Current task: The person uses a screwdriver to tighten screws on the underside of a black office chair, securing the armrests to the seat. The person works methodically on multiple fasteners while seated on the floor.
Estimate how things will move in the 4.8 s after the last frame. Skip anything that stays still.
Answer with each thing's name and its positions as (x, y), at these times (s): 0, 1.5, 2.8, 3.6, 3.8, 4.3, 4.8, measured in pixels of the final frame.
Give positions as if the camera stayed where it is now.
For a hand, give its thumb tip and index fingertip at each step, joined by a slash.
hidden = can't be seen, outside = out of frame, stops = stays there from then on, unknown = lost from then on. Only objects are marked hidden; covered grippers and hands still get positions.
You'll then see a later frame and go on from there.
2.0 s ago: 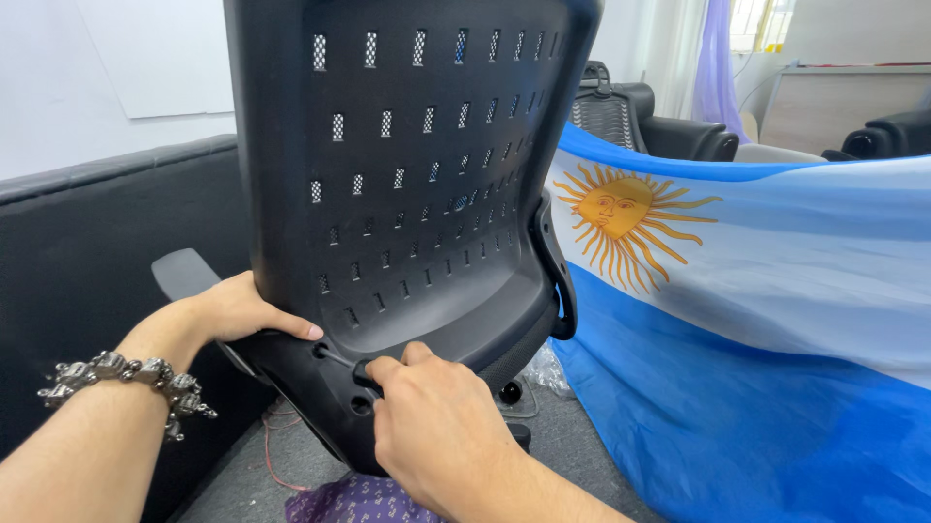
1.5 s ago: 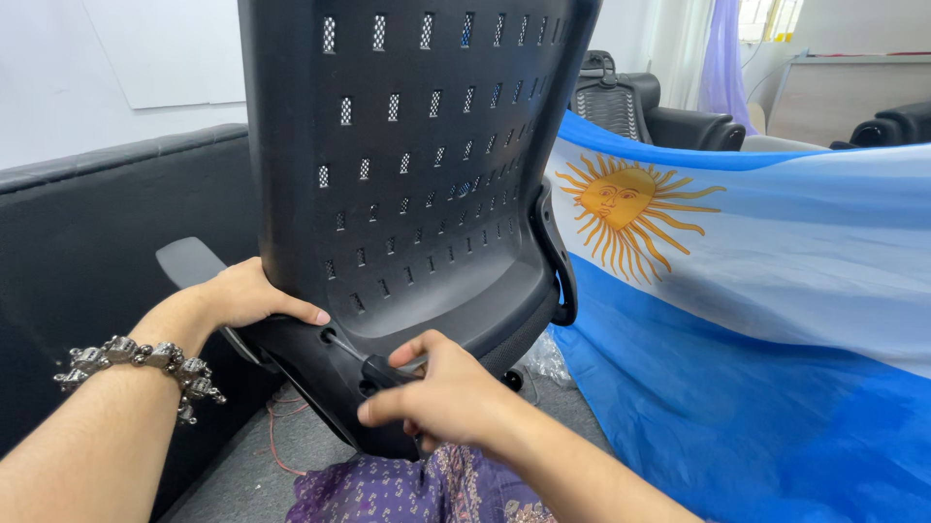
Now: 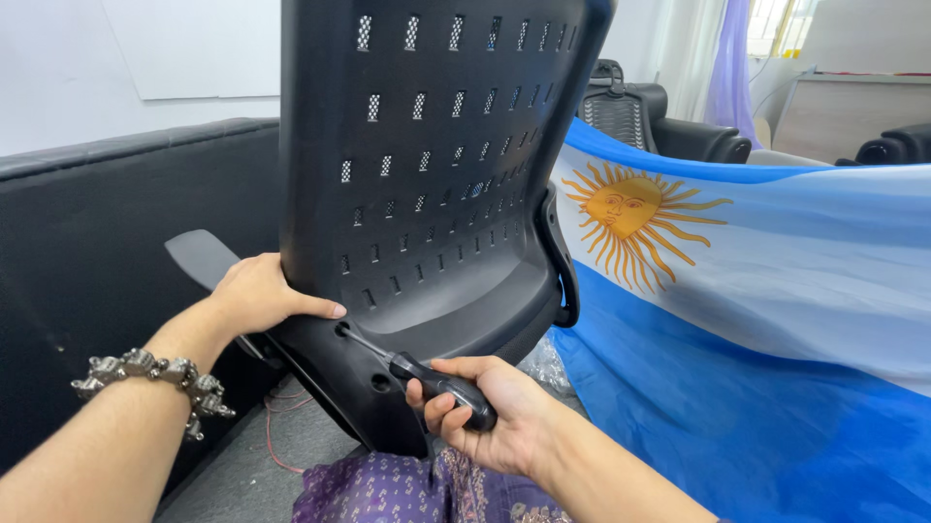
black-handled screwdriver: (412, 373) (604, 333) (558, 308) outside outside outside outside
black office chair with perforated back: (432, 225) (357, 257) (353, 248) (419, 291) (434, 316) (443, 315) (442, 316)
left hand: (337, 318)/(312, 287) (341, 338)/(281, 324) (494, 292)/(503, 249) (477, 283)/(484, 258) (472, 281)/(477, 251) (490, 290)/(494, 246) (488, 288)/(492, 246)
right hand: (436, 360)/(414, 380) (563, 327)/(582, 345) (514, 311)/(531, 320) outside outside outside outside

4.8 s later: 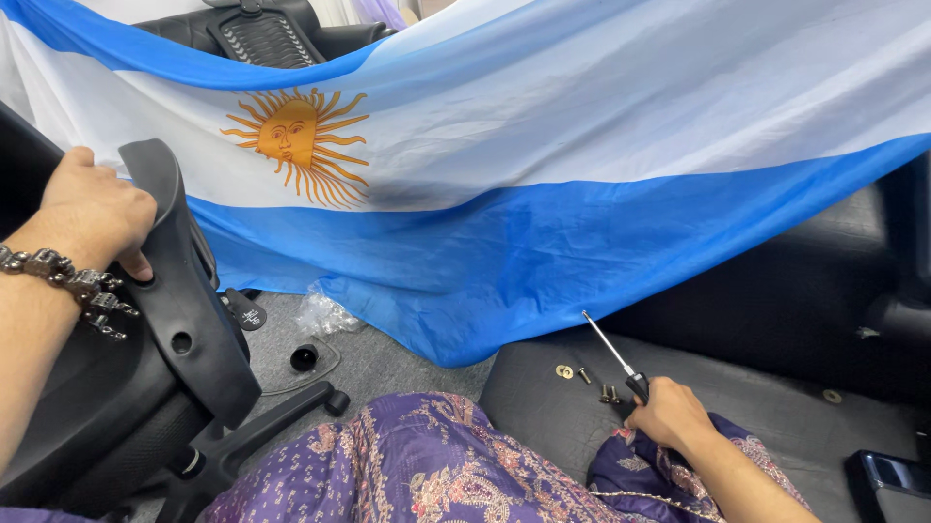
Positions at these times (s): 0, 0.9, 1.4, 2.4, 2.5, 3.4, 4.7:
black-handled screwdriver: (636, 382) (621, 345) (541, 343) (254, 265) (252, 266) (225, 271) (252, 242)
black office chair with perforated back: (95, 349) (88, 346) (46, 340) outside outside outside outside
small metal screw: (605, 392) (600, 389) (494, 361) (190, 283) (185, 281) (191, 277) (182, 278)
left hand: (139, 287)/(117, 238) (139, 286)/(120, 235) (149, 281)/(133, 214) (195, 262)/(167, 227) (197, 263)/(167, 226) (200, 251)/(176, 219) (187, 272)/(171, 223)
right hand: (628, 425)/(646, 413) (604, 375)/(617, 377) (506, 362)/(530, 356) (187, 294)/(228, 297) (188, 292)/(217, 290) (199, 284)/(201, 277) (183, 283)/(229, 276)

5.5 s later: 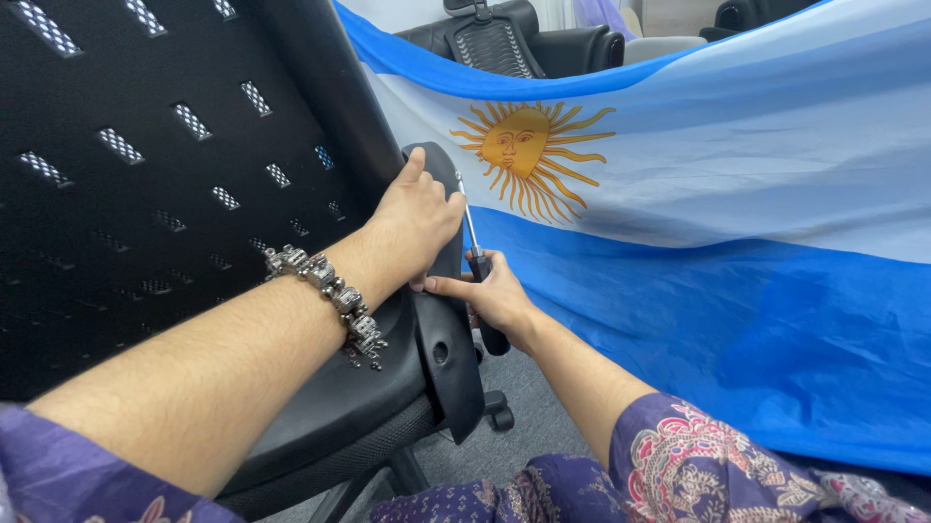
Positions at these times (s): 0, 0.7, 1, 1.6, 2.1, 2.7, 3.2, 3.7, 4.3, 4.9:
black-handled screwdriver: (479, 263) (472, 265) (475, 270) (472, 259) (471, 261) (506, 278) (504, 320) (489, 308) (481, 306) (473, 322)
black office chair with perforated back: (225, 261) (197, 258) (193, 262) (196, 284) (191, 295) (203, 270) (273, 240) (266, 237) (257, 234) (265, 244)
left hand: (411, 290)/(441, 201) (435, 285)/(435, 205) (426, 273)/(435, 209) (421, 279)/(430, 215) (429, 260)/(441, 219) (416, 277)/(433, 239) (417, 256)/(423, 238) (422, 256)/(427, 243) (412, 254)/(426, 246) (427, 222)/(433, 206)
right hand: (425, 283)/(467, 268) (426, 280)/(434, 287) (423, 282)/(431, 288) (433, 270)/(441, 271) (434, 274)/(438, 275) (462, 285)/(482, 293) (511, 343)/(513, 298) (495, 331)/(497, 314) (483, 321)/(489, 311) (482, 351)/(493, 344)

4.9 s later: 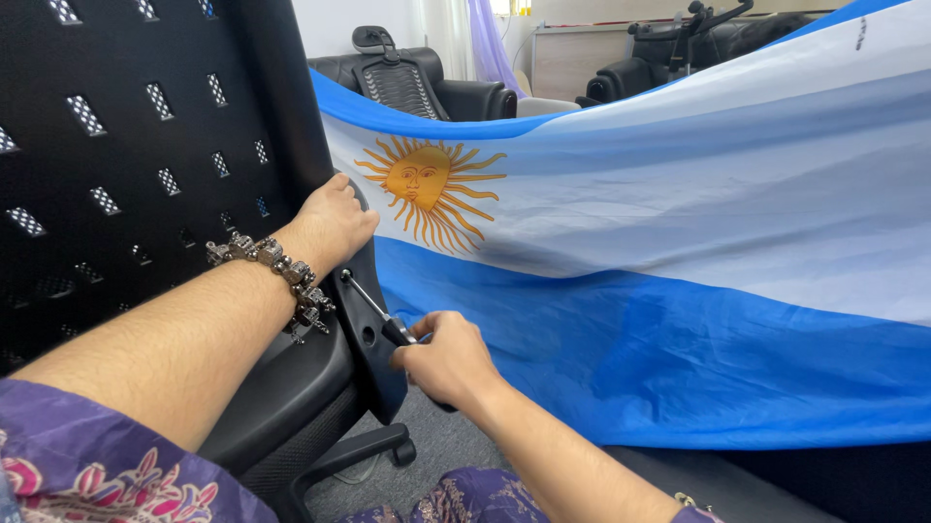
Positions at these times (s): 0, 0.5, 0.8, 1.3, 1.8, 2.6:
black office chair with perforated back: (167, 254) (178, 259) (178, 273) (173, 267) (170, 262) (164, 274)
left hand: (348, 239)/(355, 225) (350, 240)/(358, 223) (352, 243)/(359, 225) (353, 243)/(361, 228) (351, 242)/(357, 228) (334, 257)/(352, 230)
right hand: (403, 359)/(413, 351) (407, 309)/(406, 338) (414, 344)/(426, 332) (390, 355)/(408, 323) (408, 304)/(393, 321) (400, 323)/(386, 337)

